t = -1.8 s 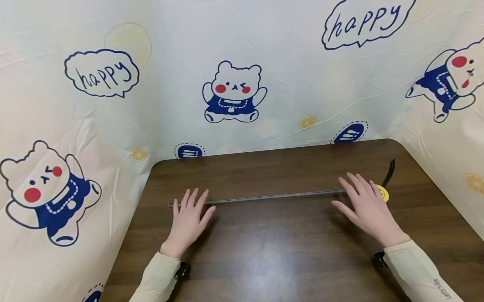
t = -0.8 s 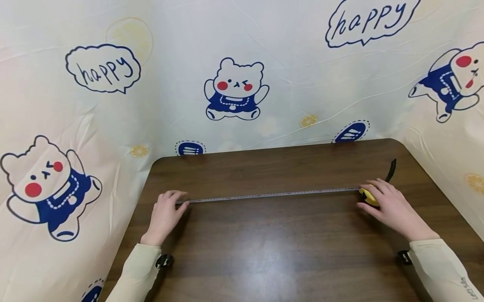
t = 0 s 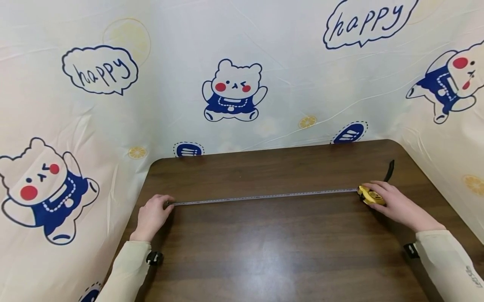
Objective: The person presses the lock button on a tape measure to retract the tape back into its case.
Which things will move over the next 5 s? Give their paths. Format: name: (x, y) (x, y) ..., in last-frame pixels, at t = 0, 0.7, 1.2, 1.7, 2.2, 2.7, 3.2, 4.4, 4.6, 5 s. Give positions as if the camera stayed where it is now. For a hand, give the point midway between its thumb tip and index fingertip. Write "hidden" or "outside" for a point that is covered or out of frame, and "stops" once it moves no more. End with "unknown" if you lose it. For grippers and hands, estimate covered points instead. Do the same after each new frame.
yellow tape measure: (372, 195) (371, 194) (372, 194) (375, 194) (373, 195) (371, 195) (366, 195) (357, 197) stops
left hand: (165, 205) (162, 207) (162, 206) (164, 207) (167, 206) (170, 207) (174, 206) (180, 205) stops
right hand: (360, 197) (357, 200) (360, 204) (364, 205) (362, 195) (359, 196) (355, 197) (345, 198) stops

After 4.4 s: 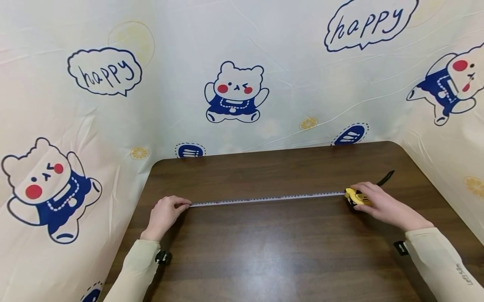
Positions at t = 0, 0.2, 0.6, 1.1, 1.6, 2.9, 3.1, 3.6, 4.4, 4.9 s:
yellow tape measure: (358, 198) (356, 198) (355, 198) (353, 199) (351, 200) (344, 200) (343, 201) (340, 202) (336, 203) (334, 203)
left hand: (182, 206) (182, 206) (184, 206) (187, 206) (190, 206) (194, 206) (195, 207) (197, 207) (202, 207) (204, 207)
right hand: (346, 199) (345, 199) (343, 200) (342, 200) (340, 201) (333, 202) (331, 202) (329, 203) (325, 204) (323, 204)

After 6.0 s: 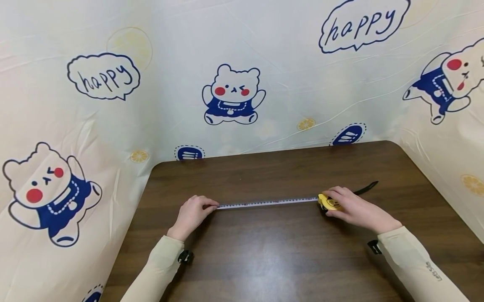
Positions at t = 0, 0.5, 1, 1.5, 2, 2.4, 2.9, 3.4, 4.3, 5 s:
yellow tape measure: (329, 203) (326, 204) (325, 204) (322, 204) (320, 204) (317, 205) (314, 205) (311, 205) (306, 205) (303, 205)
left hand: (210, 208) (213, 208) (216, 207) (218, 207) (220, 207) (222, 208) (225, 207) (230, 207) (236, 206) (241, 204)
right hand: (318, 205) (316, 206) (314, 206) (311, 206) (309, 206) (306, 207) (303, 207) (299, 207) (295, 207) (292, 207)

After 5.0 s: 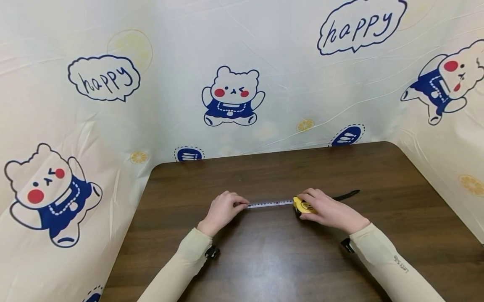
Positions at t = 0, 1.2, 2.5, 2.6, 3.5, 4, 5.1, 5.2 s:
yellow tape measure: (303, 206) (297, 208) (290, 210) (289, 210) (284, 212) (283, 212) (294, 205) (296, 203)
left hand: (241, 206) (248, 207) (257, 208) (258, 208) (264, 208) (265, 208) (252, 207) (249, 206)
right hand: (292, 208) (285, 209) (279, 212) (278, 212) (273, 214) (272, 215) (283, 206) (285, 204)

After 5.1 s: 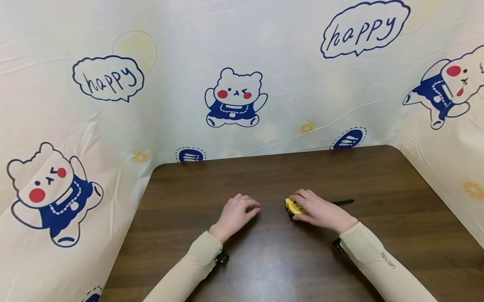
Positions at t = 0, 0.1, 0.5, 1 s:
yellow tape measure: (296, 207) (298, 205) (302, 195) (303, 186)
left hand: (253, 209) (250, 208) (238, 208) (229, 208)
right hand: (285, 209) (286, 206) (292, 197) (293, 187)

